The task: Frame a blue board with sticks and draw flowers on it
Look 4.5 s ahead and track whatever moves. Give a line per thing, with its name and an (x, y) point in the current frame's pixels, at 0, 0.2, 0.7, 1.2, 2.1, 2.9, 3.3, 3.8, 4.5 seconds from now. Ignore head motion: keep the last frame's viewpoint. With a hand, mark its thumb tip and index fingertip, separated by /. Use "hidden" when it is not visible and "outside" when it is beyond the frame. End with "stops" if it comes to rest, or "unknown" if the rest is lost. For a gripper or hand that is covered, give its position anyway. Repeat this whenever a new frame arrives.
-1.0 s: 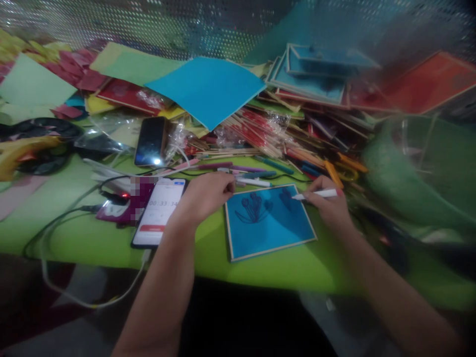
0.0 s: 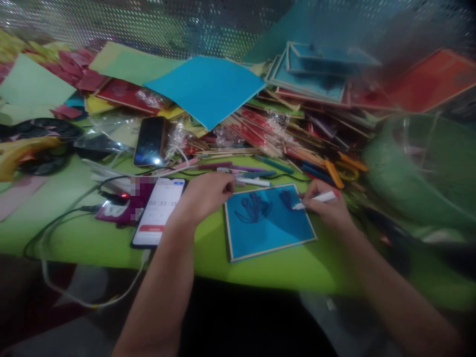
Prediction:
right hand: (300, 199)/(309, 202) (302, 196)/(310, 199) (305, 191)/(311, 194) (303, 195)/(312, 198) (302, 194)/(306, 194) (299, 196)/(307, 199) stops

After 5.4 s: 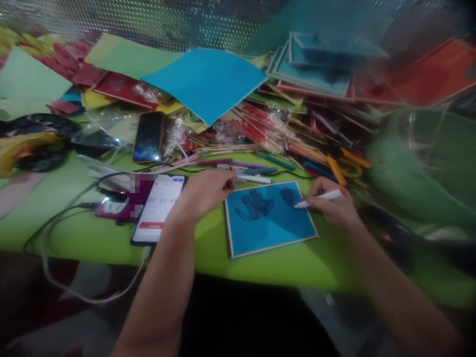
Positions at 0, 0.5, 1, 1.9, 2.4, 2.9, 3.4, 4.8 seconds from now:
white marker with red end: (320, 198) (317, 199) (314, 198) (303, 198) (304, 199) (310, 201) (315, 200) (325, 197)
right hand: (303, 198)/(311, 199) (301, 200)/(309, 201) (298, 198)/(306, 200) (287, 199)/(294, 199) (290, 199)/(296, 201) (292, 200)/(302, 203) (302, 200)/(310, 202) (312, 194)/(320, 200)

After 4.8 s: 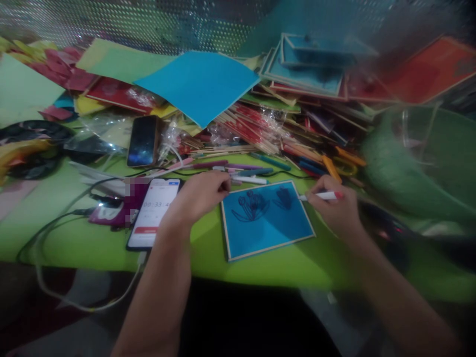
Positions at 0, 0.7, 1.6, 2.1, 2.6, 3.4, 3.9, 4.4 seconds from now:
white marker with red end: (321, 196) (319, 199) (319, 201) (320, 195) (322, 185) (334, 184) stops
left hand: (221, 191)/(226, 194) (222, 191)/(226, 194) (222, 192)/(226, 194) (222, 191)/(226, 193) (220, 191)/(226, 194) (225, 188)/(225, 190) (238, 187)/(237, 192) (231, 209)/(233, 206)
right hand: (308, 194)/(316, 199) (305, 198)/(313, 203) (303, 198)/(311, 203) (306, 192)/(313, 195) (308, 187)/(310, 180) (324, 182)/(323, 175) (321, 180)/(321, 175) (320, 181)/(320, 180)

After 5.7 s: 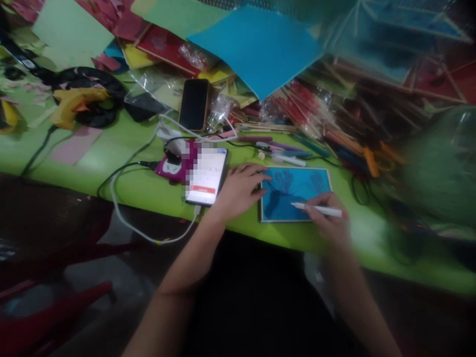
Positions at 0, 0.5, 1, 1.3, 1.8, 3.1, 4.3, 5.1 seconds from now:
right hand: (305, 204)/(310, 207) (303, 204)/(308, 207) (304, 206)/(309, 210) (305, 206)/(309, 209) (309, 203)/(312, 206) (314, 201)/(318, 206) (301, 207)/(306, 210) (308, 209)/(313, 213)

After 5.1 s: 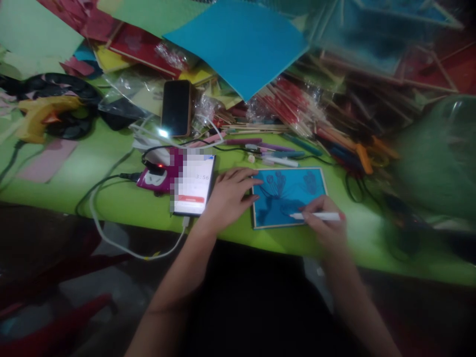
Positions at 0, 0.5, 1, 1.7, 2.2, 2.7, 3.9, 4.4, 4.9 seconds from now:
right hand: (302, 211)/(307, 216) (308, 206)/(312, 211) (309, 203)/(311, 209) (306, 215)/(312, 218) (303, 216)/(308, 222) (305, 212)/(310, 217) (305, 215)/(309, 220) (296, 216)/(301, 220) (296, 216)/(302, 221)

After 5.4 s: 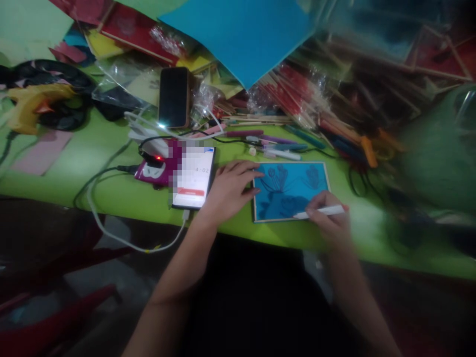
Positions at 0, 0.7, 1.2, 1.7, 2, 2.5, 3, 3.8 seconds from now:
white marker with red end: (321, 211) (328, 209) (321, 212) (357, 201) (350, 202) (338, 204) stops
right hand: (305, 208)/(311, 213) (314, 202)/(319, 211) (306, 207)/(312, 213) (343, 194)/(346, 190) (334, 196)/(338, 196) (324, 198)/(329, 202) stops

